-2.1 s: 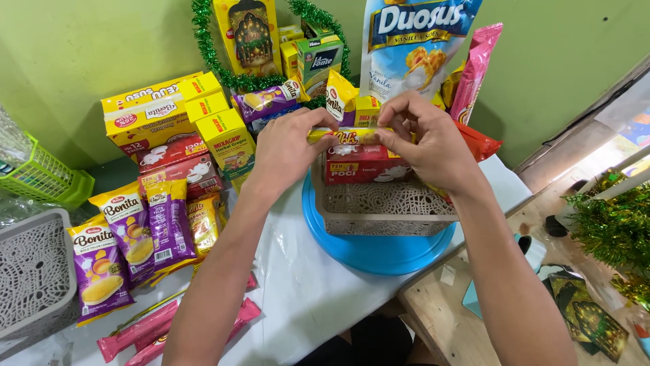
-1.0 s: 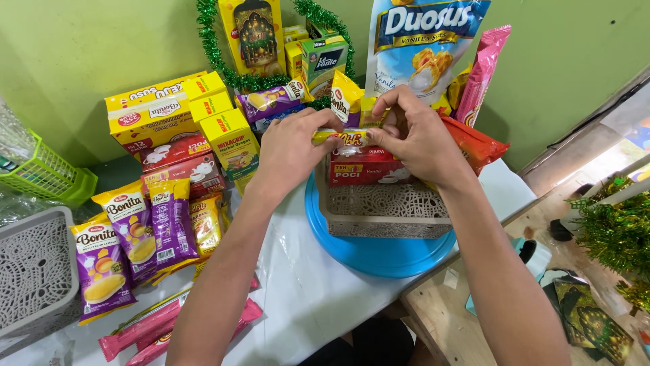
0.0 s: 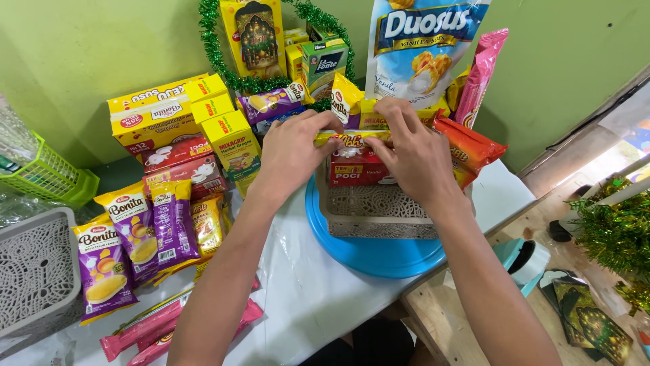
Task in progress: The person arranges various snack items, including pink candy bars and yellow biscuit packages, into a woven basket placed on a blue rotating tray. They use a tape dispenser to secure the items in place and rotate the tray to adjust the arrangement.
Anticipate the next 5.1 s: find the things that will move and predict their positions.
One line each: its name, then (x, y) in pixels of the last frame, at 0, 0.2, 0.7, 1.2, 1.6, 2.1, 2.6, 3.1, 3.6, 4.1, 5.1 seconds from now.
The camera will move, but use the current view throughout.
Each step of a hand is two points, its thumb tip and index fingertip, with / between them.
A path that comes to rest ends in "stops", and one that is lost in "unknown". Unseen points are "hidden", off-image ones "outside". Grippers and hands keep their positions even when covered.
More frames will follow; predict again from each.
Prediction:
long yellow snack bar: (352, 138) (353, 139) (351, 138) (351, 139) (351, 139) (350, 138) (350, 138) (351, 138) (364, 138) (356, 151) (394, 119)
left hand: (340, 141)/(342, 132) (340, 140)/(342, 132) (340, 141)/(341, 132) (340, 140)/(341, 132) (339, 140)/(341, 132) (338, 141)/(341, 132) (338, 142)/(341, 132) (341, 143)/(338, 132) (394, 280)/(379, 279) (392, 330)/(397, 327) (399, 328)/(394, 325)
right hand: (368, 139)/(378, 116) (366, 138)/(372, 124) (369, 136)/(370, 134) (368, 137)/(368, 132) (369, 140)/(366, 116) (371, 140)/(367, 106) (371, 142)/(364, 116) (375, 148)/(364, 126) (396, 300)/(400, 302) (425, 287)/(434, 260) (407, 301)/(400, 270)

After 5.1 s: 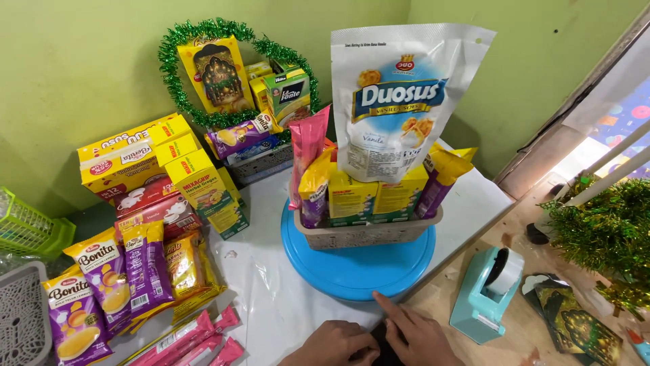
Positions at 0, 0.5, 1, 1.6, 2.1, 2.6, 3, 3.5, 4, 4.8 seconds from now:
long yellow snack bar: (354, 143) (371, 125) (332, 147) (322, 190) (361, 207) (330, 195) (337, 141) (369, 181) (402, 221) (320, 163)
beige woven basket filled with snacks: (368, 201) (347, 202) (354, 203) (362, 204) (370, 207) (363, 207) (354, 205) (362, 200) (372, 200) (361, 207)
right hand: (389, 323)/(378, 291) (394, 317)/(398, 280) (383, 325)/(372, 295) (389, 321)/(391, 280) (394, 313)/(415, 268) (378, 345)/(365, 313) (376, 342)/(365, 323) (377, 342)/(368, 325) (377, 342)/(368, 328) (410, 303)/(430, 263)

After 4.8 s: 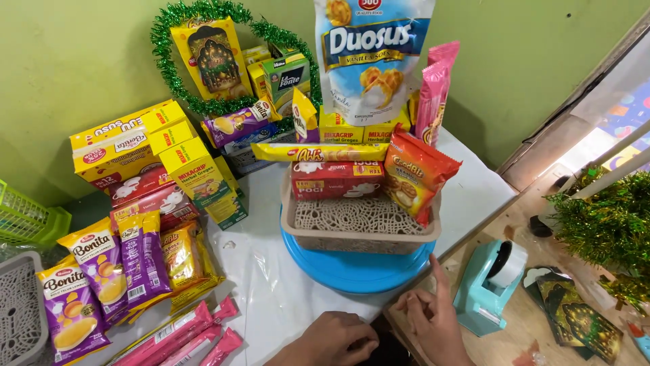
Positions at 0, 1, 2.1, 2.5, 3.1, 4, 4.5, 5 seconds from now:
long yellow snack bar: (320, 153) (345, 124) (324, 179) (330, 132) (368, 118) (353, 194) hidden hidden
left hand: (373, 344)/(376, 341) (373, 345)/(369, 338) (371, 345)/(363, 340) (371, 343)/(363, 342) (373, 342)/(366, 341) (375, 343)/(376, 340) stops
right hand: (411, 296)/(432, 256) (374, 342)/(352, 312) (367, 347)/(350, 315) (372, 333)/(363, 293) (375, 327)/(366, 286) (411, 299)/(424, 256) (407, 297)/(417, 256) (408, 301)/(411, 258)

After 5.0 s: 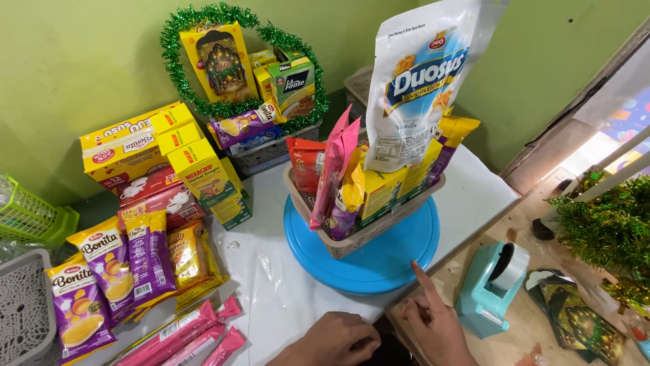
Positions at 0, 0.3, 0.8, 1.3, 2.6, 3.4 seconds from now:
long yellow snack bar: hidden hidden hidden (449, 195) (328, 140) (325, 163)
right hand: (410, 302)/(413, 260) (408, 303)/(418, 259) (378, 327)/(377, 276) (391, 313)/(418, 264) (378, 325)/(386, 275) (390, 314)/(411, 265)

